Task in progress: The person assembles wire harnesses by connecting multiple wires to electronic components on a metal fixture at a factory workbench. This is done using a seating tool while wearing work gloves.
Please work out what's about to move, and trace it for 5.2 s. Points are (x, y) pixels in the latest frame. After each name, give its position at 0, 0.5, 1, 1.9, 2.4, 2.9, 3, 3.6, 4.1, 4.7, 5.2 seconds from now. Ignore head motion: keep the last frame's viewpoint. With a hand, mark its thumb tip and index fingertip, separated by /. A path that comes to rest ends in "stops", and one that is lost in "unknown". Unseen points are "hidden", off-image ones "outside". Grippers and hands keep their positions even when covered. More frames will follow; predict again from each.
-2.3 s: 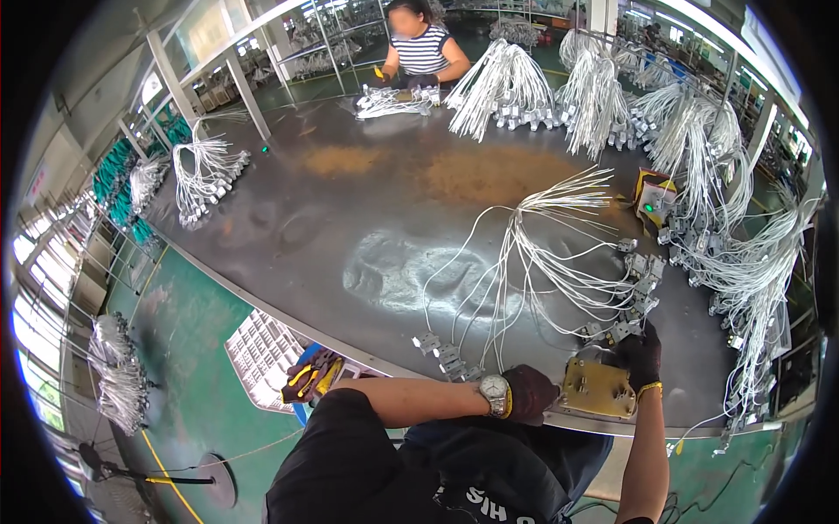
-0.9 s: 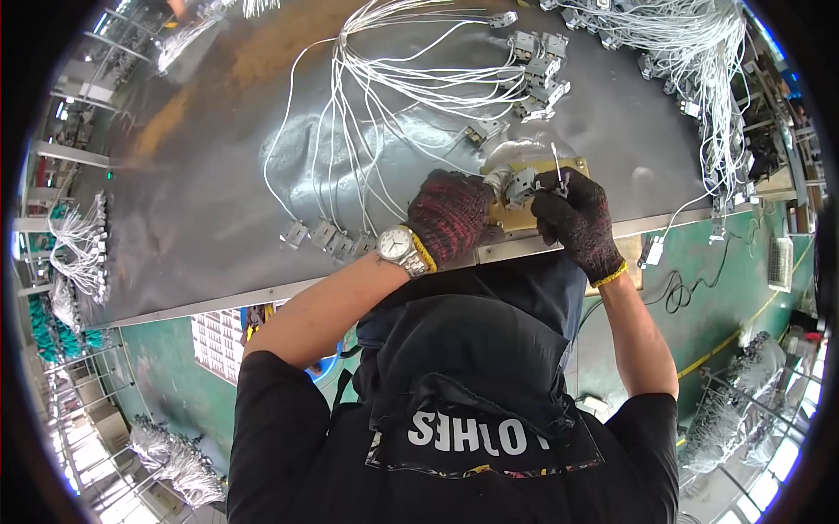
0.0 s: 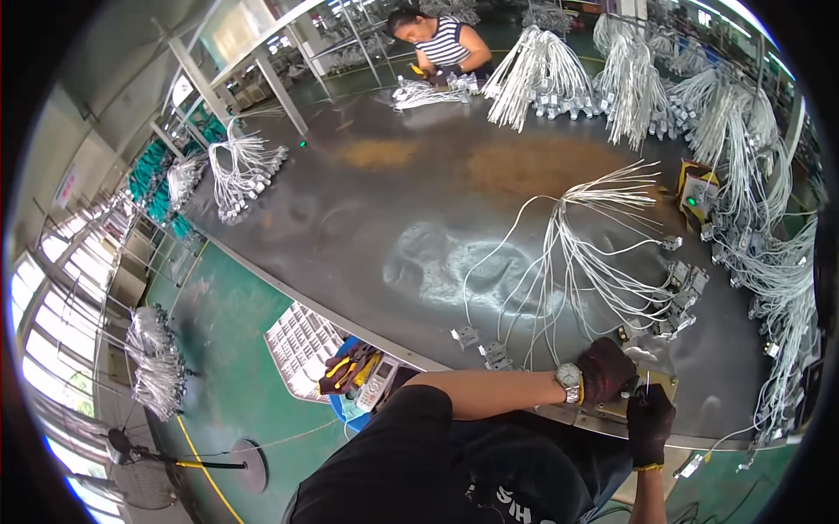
thin metal seating tool: (646, 388) (631, 394) (634, 393) (640, 403) (639, 396) (659, 398) (661, 397) (640, 382) (642, 383) (646, 385) (672, 384)
left hand: (615, 393)/(615, 381) (618, 387)/(618, 377) (607, 405)/(619, 385) (620, 403)/(633, 384) (626, 397)/(633, 384) (618, 410)/(633, 381) (614, 422)/(629, 383) (595, 387)/(600, 338) (589, 384)/(594, 336) (590, 398)/(606, 342) (595, 405)/(608, 363)
right hand: (635, 402)/(641, 399) (626, 406)/(631, 398) (628, 407)/(634, 395) (645, 423)/(647, 405) (640, 416)/(642, 404) (651, 415)/(658, 397) (649, 416)/(657, 401) (630, 388)/(625, 396) (627, 393)/(624, 381) (620, 399)/(621, 394) (651, 387)/(653, 382)

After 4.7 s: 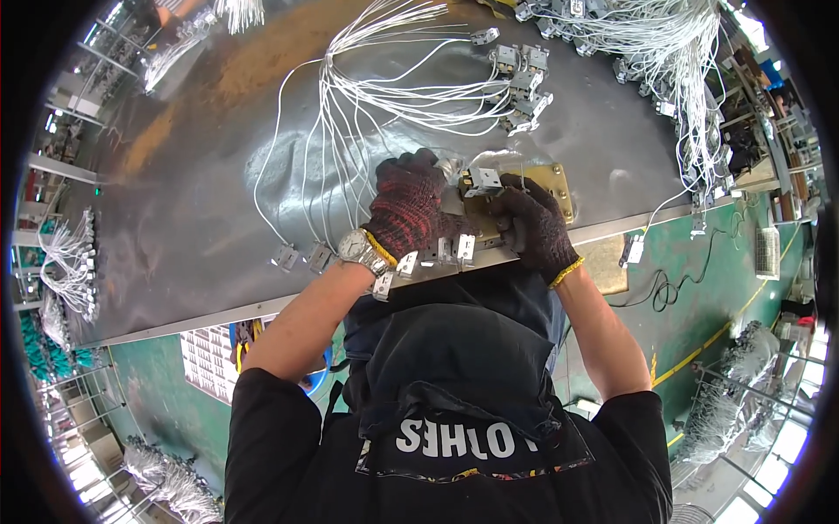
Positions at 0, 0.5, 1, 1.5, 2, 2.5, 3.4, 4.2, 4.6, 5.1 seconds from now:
bundle of white wires with metal connectors: (376, 107) (390, 109) (398, 110) (399, 110) (398, 110) (402, 111) (397, 109) (395, 104) (382, 109) (384, 110)
thin metal seating tool: (522, 187) (554, 173) (531, 188) (509, 206) (523, 199) (521, 211) (557, 195) (552, 141) (528, 182) (525, 190)
left hand: (464, 232)/(446, 164) (474, 237)/(461, 185) (468, 238)/(464, 202) (483, 236)/(479, 197) (497, 212)/(497, 186) (505, 215)/(504, 186) (509, 225)/(494, 191) (408, 238)/(394, 216) (470, 221)/(461, 185) (478, 231)/(479, 189)
right hand: (499, 216)/(496, 210) (529, 187)/(528, 180) (512, 205)/(518, 204) (508, 214)/(512, 202) (516, 226)/(514, 201) (539, 231)/(528, 209) (554, 212)/(553, 186) (539, 149)/(535, 152) (504, 200)/(507, 201) (509, 208)/(516, 206)

